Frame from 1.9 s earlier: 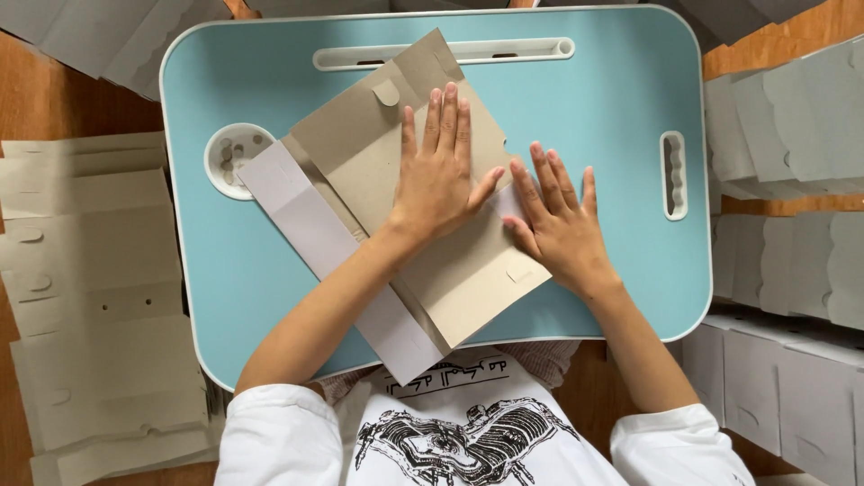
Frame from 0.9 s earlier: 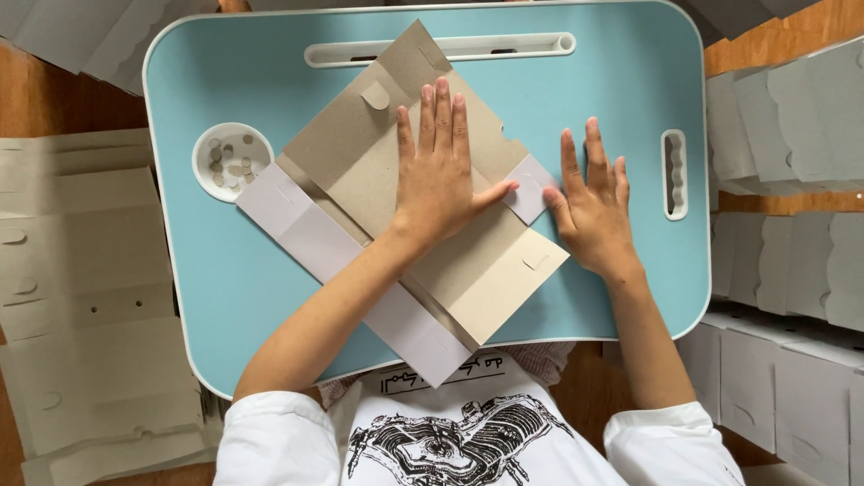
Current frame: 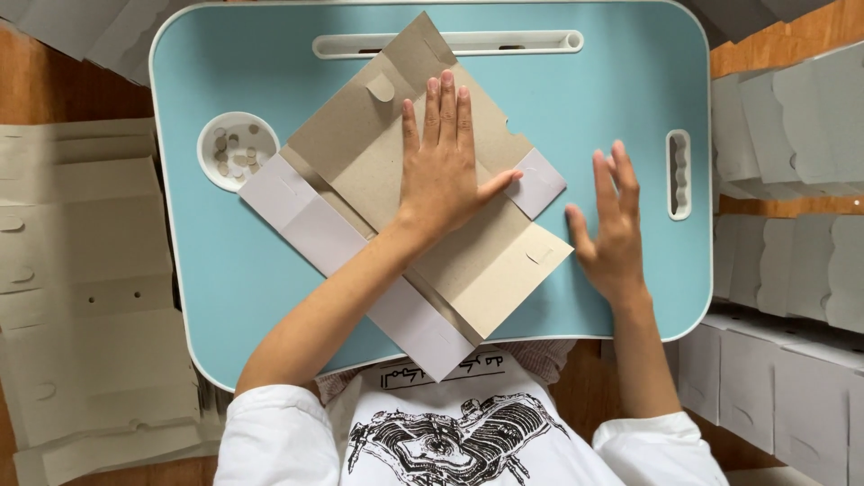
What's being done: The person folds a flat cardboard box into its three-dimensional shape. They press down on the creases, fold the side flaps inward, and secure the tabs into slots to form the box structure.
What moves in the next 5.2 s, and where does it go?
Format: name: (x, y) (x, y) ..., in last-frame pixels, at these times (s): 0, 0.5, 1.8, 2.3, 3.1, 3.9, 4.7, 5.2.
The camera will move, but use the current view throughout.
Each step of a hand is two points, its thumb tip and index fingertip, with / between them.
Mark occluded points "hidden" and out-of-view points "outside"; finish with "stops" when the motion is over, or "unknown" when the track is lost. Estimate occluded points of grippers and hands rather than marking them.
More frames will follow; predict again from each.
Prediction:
brown and white cardboard box blank: (409, 197) (408, 195) (406, 192) (407, 193) (406, 193) (409, 196) (400, 209) (420, 257)
left hand: (524, 174)/(462, 87) (521, 176)/(477, 92) (449, 263)/(517, 182) (451, 262)/(519, 183) (447, 266)/(517, 185) (450, 264)/(518, 187) (444, 272)/(509, 194) (455, 329)/(517, 298)
right hand: (571, 204)/(596, 157) (493, 253)/(572, 204) (481, 252)/(530, 195) (500, 229)/(562, 164) (498, 227)/(571, 153) (517, 226)/(567, 136) (525, 203)/(549, 158) (481, 138)/(510, 73)

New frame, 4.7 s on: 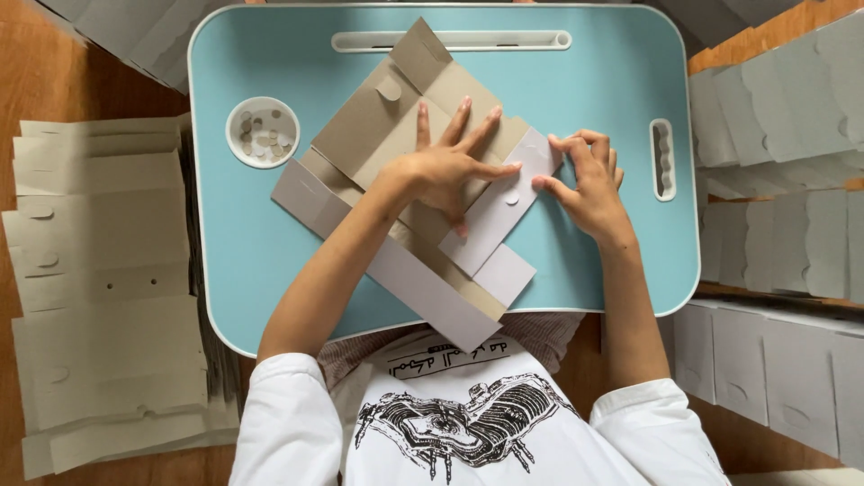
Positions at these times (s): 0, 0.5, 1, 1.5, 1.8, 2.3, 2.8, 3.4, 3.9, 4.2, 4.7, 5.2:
brown and white cardboard box blank: (416, 189) (434, 231) (429, 214) (430, 201) (430, 203) (428, 206) (431, 205) (431, 205) (438, 203) (453, 190) (488, 169) (497, 167)
left hand: (456, 245)/(515, 174) (467, 298)/(524, 271) (515, 260)/(522, 216) (527, 243)/(525, 208) (525, 224)/(523, 204) (525, 225)/(521, 211) (528, 220)/(539, 192) (527, 225)/(525, 205) (530, 219)/(544, 186) (529, 201)/(527, 190) (579, 139)/(552, 92) (555, 176)/(551, 179)
right hand: (530, 182)/(551, 142) (490, 120)/(515, 63) (506, 128)/(507, 133) (491, 132)/(474, 118) (499, 118)/(479, 122) (495, 121)/(479, 109) (531, 107)/(503, 95) (497, 129)/(471, 120) (520, 106)/(507, 89) (405, 104)/(392, 53) (506, 82)/(492, 105) (532, 94)/(511, 108)

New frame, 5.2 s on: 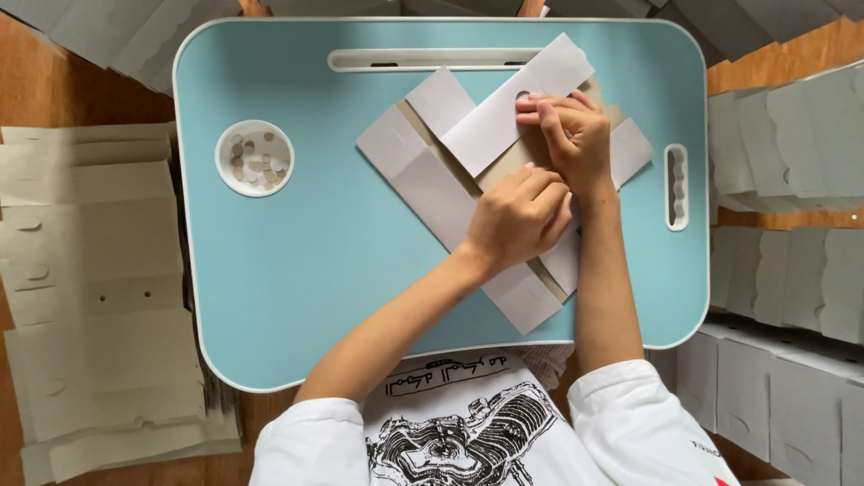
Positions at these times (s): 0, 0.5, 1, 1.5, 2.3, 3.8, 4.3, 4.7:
brown and white cardboard box blank: (502, 182) (503, 179) (509, 172) (504, 173) (505, 174) (540, 182) stops
left hand: (565, 196)/(560, 198) (484, 195)/(470, 156) (478, 195)/(470, 166) (475, 190)/(472, 158) (474, 186)/(474, 152) (410, 306)/(420, 316) (405, 303)/(414, 305) (398, 284)/(396, 259)
right hand: (543, 105)/(519, 118) (484, 133)/(478, 100) (467, 151)/(450, 143) (487, 128)/(462, 120) (546, 92)/(527, 74) (655, 231)/(625, 225) (566, 279)/(567, 289) (575, 258)/(579, 235)

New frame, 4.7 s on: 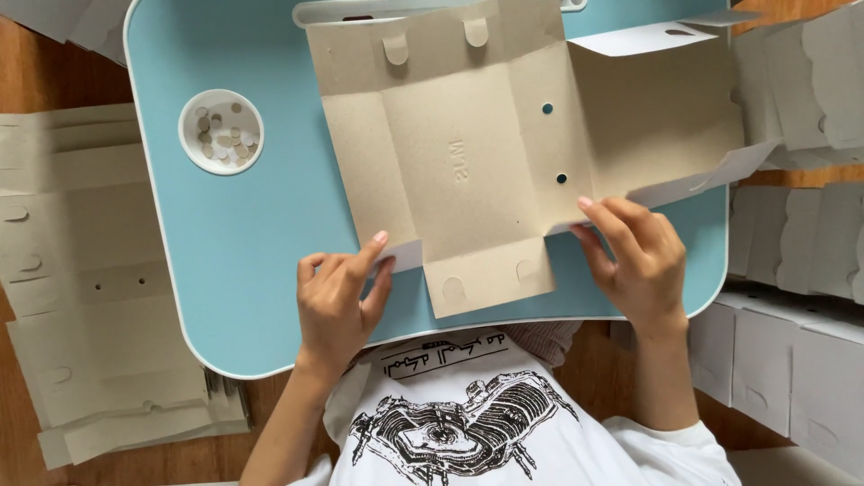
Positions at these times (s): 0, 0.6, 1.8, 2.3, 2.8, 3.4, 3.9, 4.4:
brown and white cardboard box blank: (533, 146) (520, 150) (488, 140) (477, 138) (479, 139) (482, 140) (481, 136) (492, 134)
left hand: (389, 261)/(384, 234) (419, 259)/(438, 258) (505, 280)/(521, 213) (508, 277)/(519, 211) (513, 274)/(522, 209) (515, 274)/(523, 208) (509, 259)/(504, 180) (501, 257)/(503, 171)
right hand: (578, 226)/(582, 201) (544, 229)/(558, 225) (540, 243)/(522, 220) (580, 219)/(553, 204) (545, 238)/(538, 210) (582, 220)/(562, 200) (527, 276)/(543, 226) (520, 208)/(559, 196)

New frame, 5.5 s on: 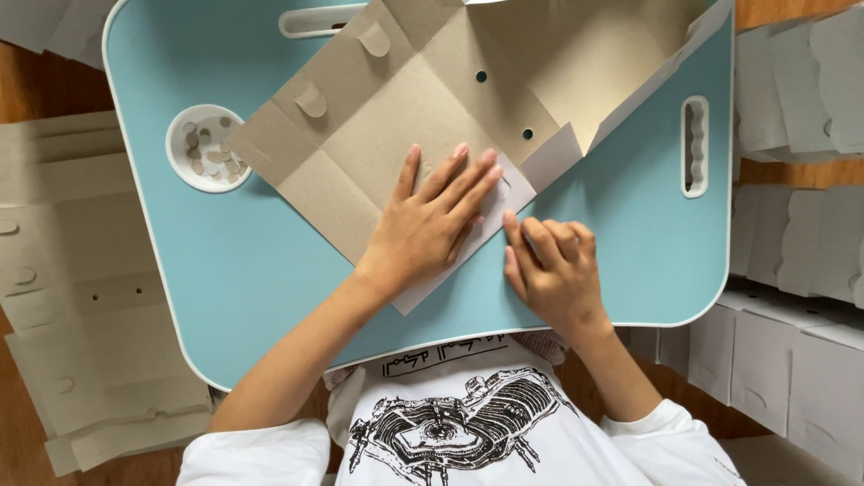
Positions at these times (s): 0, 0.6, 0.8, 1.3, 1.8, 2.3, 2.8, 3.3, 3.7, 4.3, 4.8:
brown and white cardboard box blank: (470, 127) (470, 116) (468, 114) (469, 111) (471, 110) (480, 109) (478, 109) (479, 111) (482, 110) (545, 148) (520, 138)
left hand: (482, 217)/(501, 172) (485, 197)/(484, 160) (486, 194)/(484, 157) (482, 190)/(487, 157) (482, 189)/(489, 158) (473, 188)/(495, 157) (472, 184)/(498, 152) (474, 188)/(497, 157) (476, 187)/(498, 158) (521, 240)/(540, 210) (497, 216)/(507, 206)
right hand: (509, 248)/(504, 220) (479, 285)/(455, 266) (481, 284)/(455, 265) (515, 247)/(487, 231) (563, 211)/(537, 188) (581, 205)/(551, 175) (457, 314)/(429, 300) (470, 301)/(443, 280) (483, 292)/(458, 266) (420, 204)/(397, 174) (347, 205)/(318, 173)

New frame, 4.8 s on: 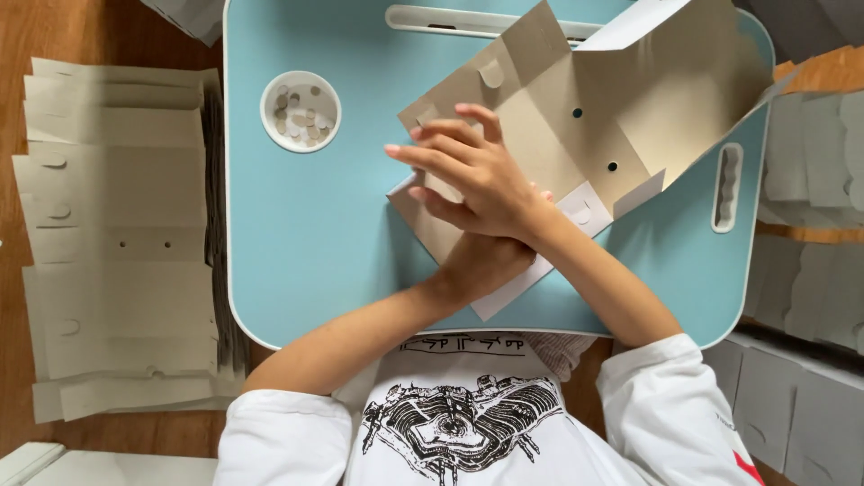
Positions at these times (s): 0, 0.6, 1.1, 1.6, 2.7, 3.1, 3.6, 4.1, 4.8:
brown and white cardboard box blank: (574, 155) (567, 160) (568, 148) (565, 151) (580, 145) (592, 146) (587, 118) (588, 102) (589, 90)
left hand: (531, 228)/(544, 219) (508, 275)/(508, 272) (425, 266)/(395, 191) (425, 242)/(396, 193) (423, 107)/(401, 90) (467, 176)/(452, 160) (473, 201)/(473, 158) (478, 202)/(472, 154) (482, 206)/(480, 140)
right hand: (410, 189)/(391, 155) (421, 207)/(406, 198) (423, 215)/(403, 191) (428, 201)/(411, 186) (448, 181)/(438, 138) (451, 204)/(464, 147) (481, 131)/(476, 105) (473, 135)/(450, 115) (478, 123)/(455, 123)

